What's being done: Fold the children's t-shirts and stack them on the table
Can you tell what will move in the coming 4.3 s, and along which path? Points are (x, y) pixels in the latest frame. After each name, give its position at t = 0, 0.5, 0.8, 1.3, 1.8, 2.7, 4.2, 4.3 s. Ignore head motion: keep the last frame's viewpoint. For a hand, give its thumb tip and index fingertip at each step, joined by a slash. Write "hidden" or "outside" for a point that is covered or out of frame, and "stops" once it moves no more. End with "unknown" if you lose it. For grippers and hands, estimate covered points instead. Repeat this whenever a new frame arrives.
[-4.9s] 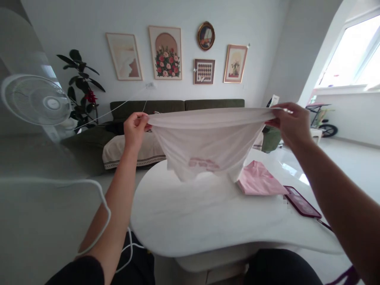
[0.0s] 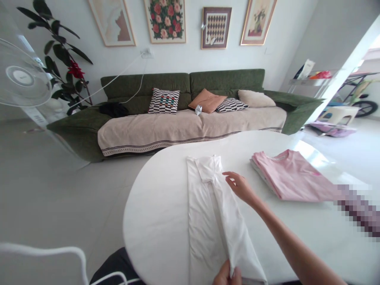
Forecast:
white t-shirt with pink print: (215, 218) (219, 222) (230, 248) (238, 233) (240, 210) (243, 229) (334, 167) (327, 167)
right hand: (226, 180)/(220, 175) outside/(246, 259) outside (245, 192)/(242, 185) (252, 173)/(251, 171) (253, 244)/(245, 225) (332, 166)/(326, 153) (340, 168)/(344, 158)

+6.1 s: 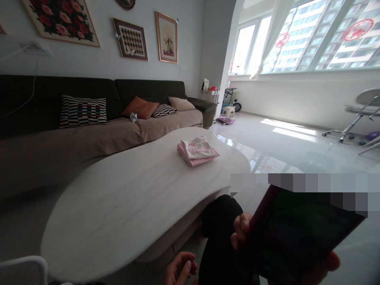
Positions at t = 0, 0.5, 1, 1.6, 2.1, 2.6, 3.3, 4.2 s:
white t-shirt with pink print: (198, 147) (198, 147) (198, 147) (198, 146) (200, 147) (199, 150) (187, 153) hidden
phone in purple case with strap: (300, 234) (288, 213) (241, 164) (229, 158) (231, 160) stops
right hand: (344, 259)/(262, 214) (319, 229)/(258, 195) (238, 160)/(238, 160) (223, 157)/(228, 155) (208, 150)/(212, 152) (208, 147)/(208, 147) (189, 142)/(188, 139) (168, 141)/(166, 144)

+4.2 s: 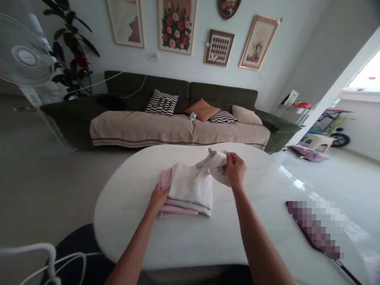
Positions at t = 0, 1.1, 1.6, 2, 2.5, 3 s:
white t-shirt with dark print: (215, 165) (28, 207) (34, 218) stops
white t-shirt with black trim: hidden (181, 185) (182, 179) (148, 155) (131, 184) (129, 186)
right hand: (223, 157)/(218, 160) (193, 190)/(195, 186) (203, 174)/(199, 173) (198, 135)/(196, 138) (183, 157)/(184, 155) unknown

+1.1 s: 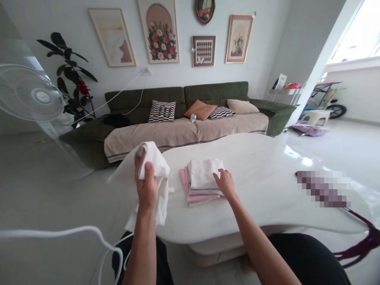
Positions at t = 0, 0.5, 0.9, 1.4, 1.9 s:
white t-shirt with black trim: (205, 173) (206, 167) (204, 139) (170, 176) (163, 183)
left hand: (157, 160)/(159, 157) (185, 190)/(187, 187) (189, 180)/(176, 158) (164, 159)/(154, 152) (185, 193)/(179, 184)
right hand: (216, 174)/(216, 172) (222, 159)/(218, 160) (231, 122)/(227, 125) (208, 146)/(207, 145) unknown

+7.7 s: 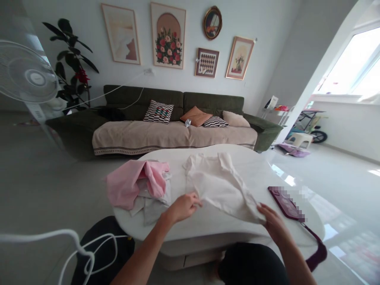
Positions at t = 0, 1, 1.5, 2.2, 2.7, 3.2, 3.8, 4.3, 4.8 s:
white t-shirt with pink print: (221, 186) (211, 191) stops
left hand: (197, 204)/(205, 208) (169, 189)/(161, 185) unknown
right hand: (261, 205)/(259, 204) (218, 212)/(222, 200) (218, 213)/(222, 202) (219, 211)/(223, 202) (218, 208)/(222, 202) (218, 213)/(223, 204) (220, 214)/(224, 203) (219, 213)/(222, 202) (216, 212)/(221, 202)

